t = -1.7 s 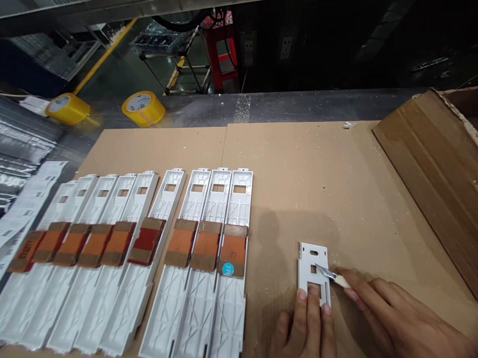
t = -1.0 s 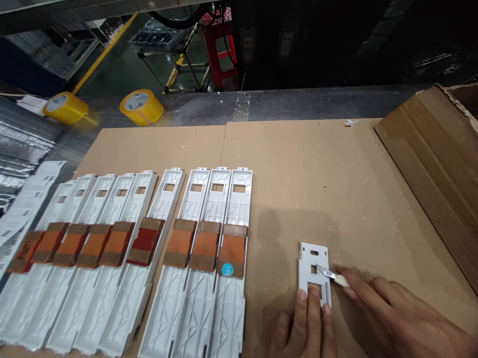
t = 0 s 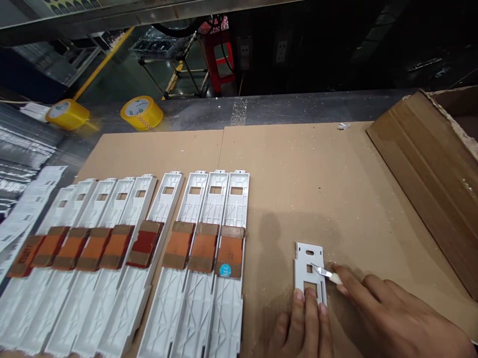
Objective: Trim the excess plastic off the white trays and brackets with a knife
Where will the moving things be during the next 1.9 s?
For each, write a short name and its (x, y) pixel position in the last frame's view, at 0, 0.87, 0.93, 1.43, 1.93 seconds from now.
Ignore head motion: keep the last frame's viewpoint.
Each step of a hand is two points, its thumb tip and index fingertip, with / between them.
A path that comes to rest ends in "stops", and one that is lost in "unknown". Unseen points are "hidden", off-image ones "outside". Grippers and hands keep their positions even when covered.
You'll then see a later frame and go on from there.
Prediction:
white craft knife: (335, 278) (335, 278) (334, 279) (336, 271) (333, 257)
right hand: (359, 290)/(337, 264) (370, 300)/(340, 270) (370, 301)/(339, 271) (373, 281)/(335, 263) (350, 244)/(335, 253)

